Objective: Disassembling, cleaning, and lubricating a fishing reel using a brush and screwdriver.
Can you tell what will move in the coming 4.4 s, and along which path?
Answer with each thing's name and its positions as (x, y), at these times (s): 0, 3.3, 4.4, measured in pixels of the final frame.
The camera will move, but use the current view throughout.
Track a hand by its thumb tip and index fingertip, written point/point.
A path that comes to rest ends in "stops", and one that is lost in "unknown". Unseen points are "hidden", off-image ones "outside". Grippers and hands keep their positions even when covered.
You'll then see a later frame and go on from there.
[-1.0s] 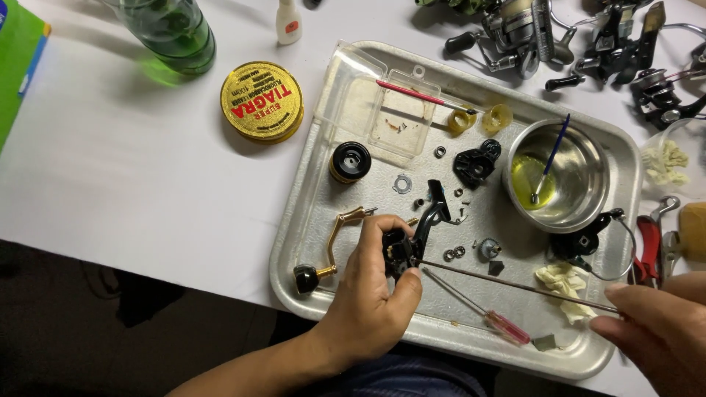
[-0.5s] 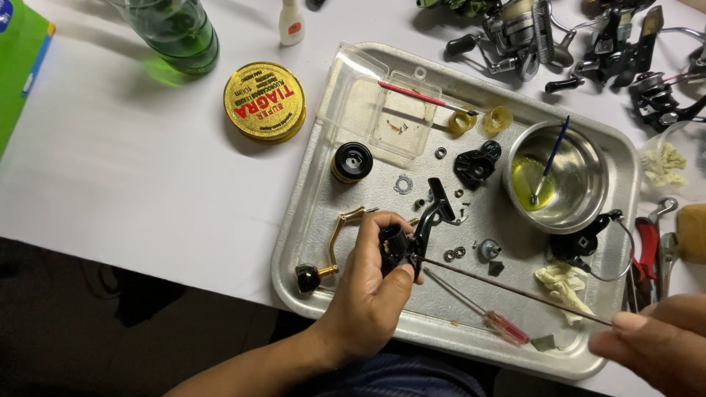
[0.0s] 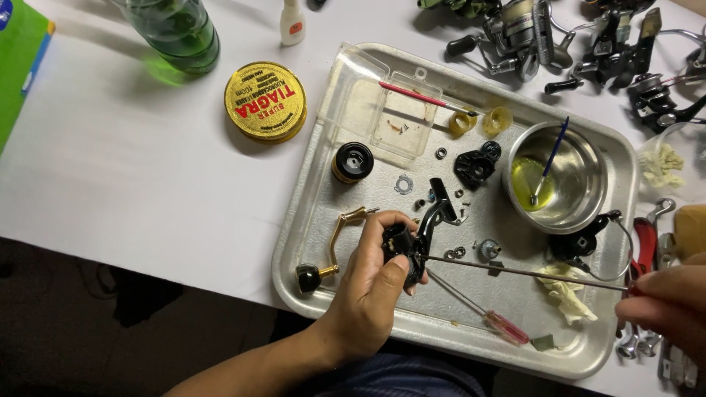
left hand: (402, 259)/(416, 230) (386, 253)/(411, 235) (392, 255)/(410, 237)

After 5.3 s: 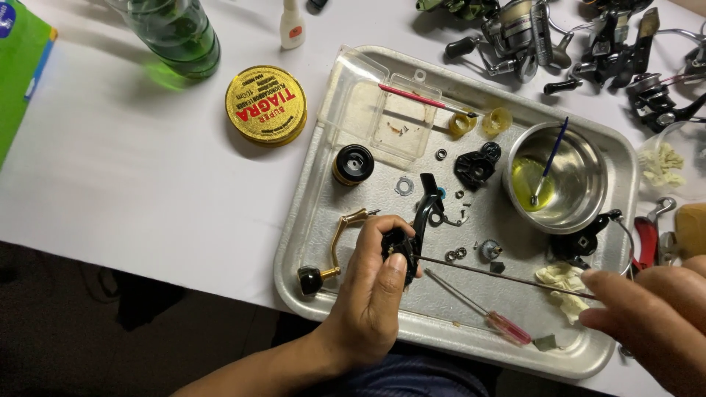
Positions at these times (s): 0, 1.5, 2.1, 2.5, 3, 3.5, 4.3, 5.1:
black fishing reel body: (408, 243) (424, 243) (426, 248) (411, 228) (401, 117) (421, 12) (470, 133) (489, 219)
long screwdriver with yellowish handle and red collar: (552, 288) (490, 301) (496, 297) (506, 297) (478, 299) (503, 295) stops
pink-handled brush: (426, 100) (426, 100) (426, 100) (426, 100) (426, 100) (430, 99) (670, 105) (584, 232)
left hand: (396, 257)/(412, 237) (411, 275)/(424, 248) (419, 281)/(427, 251) (395, 259)/(400, 217) (367, 114)/(377, 78) outside (447, 111)/(473, 101) (488, 195)/(506, 197)
right hand: (586, 317)/(590, 275) (546, 336)/(510, 300) (552, 324)/(513, 299) (537, 324)/(527, 301) (507, 313)/(497, 301) (466, 126)/(466, 118) (639, 121)/(650, 104) (556, 243)/(571, 229)

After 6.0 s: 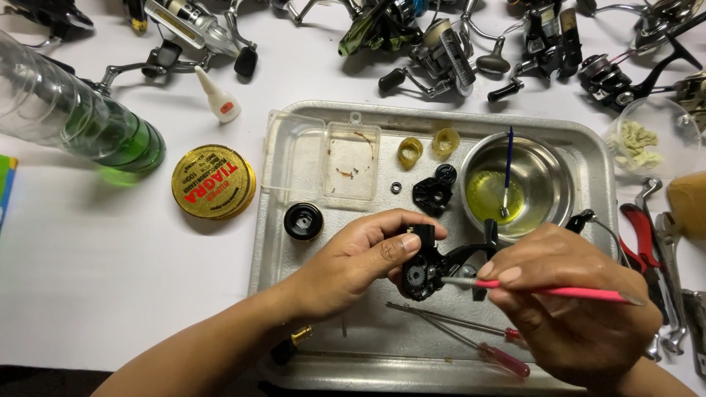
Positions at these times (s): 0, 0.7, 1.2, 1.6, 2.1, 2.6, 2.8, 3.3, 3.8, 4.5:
black fishing reel body: (427, 266) (428, 268) (427, 269) (429, 270) (428, 270) (427, 270) (427, 270) (428, 270) (428, 271) (419, 241)
pink-handled brush: (535, 288) (526, 284) (516, 282) (521, 269) (523, 268) (520, 283) (531, 275) (531, 272) (528, 254) (633, 242)
left hand: (418, 240)/(446, 236) (420, 242)/(448, 237) (423, 249)/(446, 239) (423, 249)/(447, 239) (424, 249)/(448, 239) (424, 247)/(448, 240) (422, 246)/(448, 241) (421, 245)/(449, 242) (422, 245)/(451, 243) (399, 223)/(426, 212)
right hand: (490, 285)/(502, 278) (488, 281)/(497, 276) (477, 282)/(490, 273) (480, 274)/(493, 262) (484, 275)/(492, 262) (482, 289)/(491, 277) (490, 282)/(497, 269) (506, 289)/(495, 270) (505, 274)/(506, 245) (587, 252)/(615, 226)

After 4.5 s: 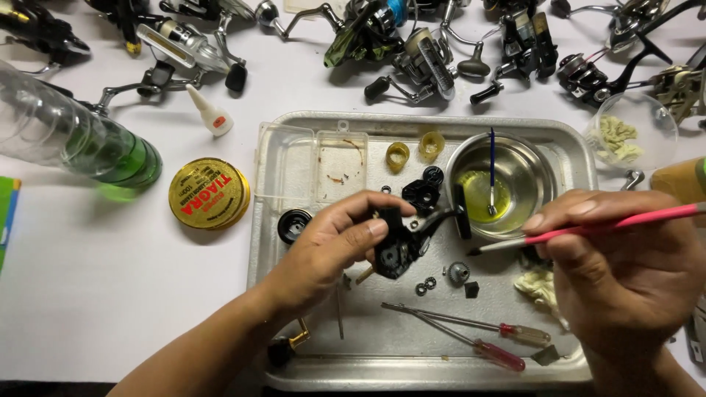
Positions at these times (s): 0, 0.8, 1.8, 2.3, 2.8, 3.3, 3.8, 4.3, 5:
black fishing reel body: (403, 240) (189, 121) (334, 157) (373, 176) (366, 176) (329, 156) (284, 144) (267, 144) (266, 138)
pink-handled brush: (590, 229) (308, 155) hidden hidden (365, 211) (316, 217) (296, 211) (301, 215) hidden
left hand: (382, 224)/(409, 212) (165, 141)/(160, 100) (310, 174)/(321, 137) (350, 204)/(350, 166) (340, 200)/(344, 162) (299, 181)/(303, 142) (250, 176)/(253, 131) (232, 177)/(231, 129) (231, 175)/(229, 126)
right hand: (558, 243)/(583, 217) (327, 152)/(322, 150) (443, 201)/(447, 177) (561, 213)/(585, 205) (496, 218)/(503, 213) (341, 204)/(352, 217) (327, 201)/(337, 213) (323, 214)/(337, 207) (317, 141)/(330, 128)

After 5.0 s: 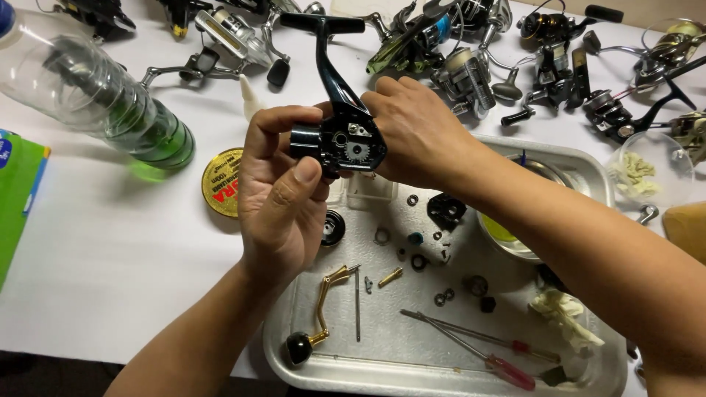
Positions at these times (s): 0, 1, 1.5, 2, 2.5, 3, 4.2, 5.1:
black fishing reel body: (349, 133) (359, 138) (362, 142) (365, 142) (366, 142) stops
left hand: (313, 165)/(312, 118) (323, 166)/(325, 126) (328, 168)/(329, 127) (331, 169)/(332, 126) (333, 168)/(334, 127) (333, 169)/(334, 127) (331, 170)/(335, 126) (337, 173)/(341, 129)
right hand: (359, 142)/(373, 132) (381, 144)/(403, 144) (372, 154)/(399, 145) (390, 170)/(408, 150) (406, 144)/(398, 144) (404, 129)/(401, 136) (395, 131)/(397, 138) (380, 143)/(398, 131)

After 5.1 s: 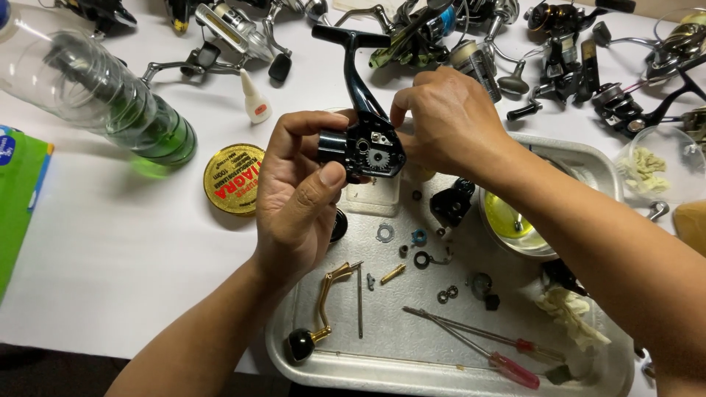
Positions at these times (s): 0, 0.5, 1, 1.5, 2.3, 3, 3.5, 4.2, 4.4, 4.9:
black fishing reel body: (371, 142) (437, 197) (434, 213) (440, 227) (434, 232) (435, 232) (431, 220) (426, 218) (418, 215) (396, 196)
left hand: (336, 171)/(340, 126) (405, 224)/(412, 180) (397, 207)/(424, 187) (405, 220)/(435, 188) (409, 219)/(406, 209) (412, 223)/(409, 212) (409, 208)/(412, 200) (404, 202)/(400, 200) (397, 201)/(400, 193) (369, 180)/(370, 177)
right hand: (383, 139)/(400, 127) (499, 161)/(507, 147) (590, 260)/(594, 246) (601, 284)/(600, 283) (588, 275)/(587, 268) (581, 276)/(581, 269) (580, 273)/(579, 265) (568, 274)/(572, 270) stops

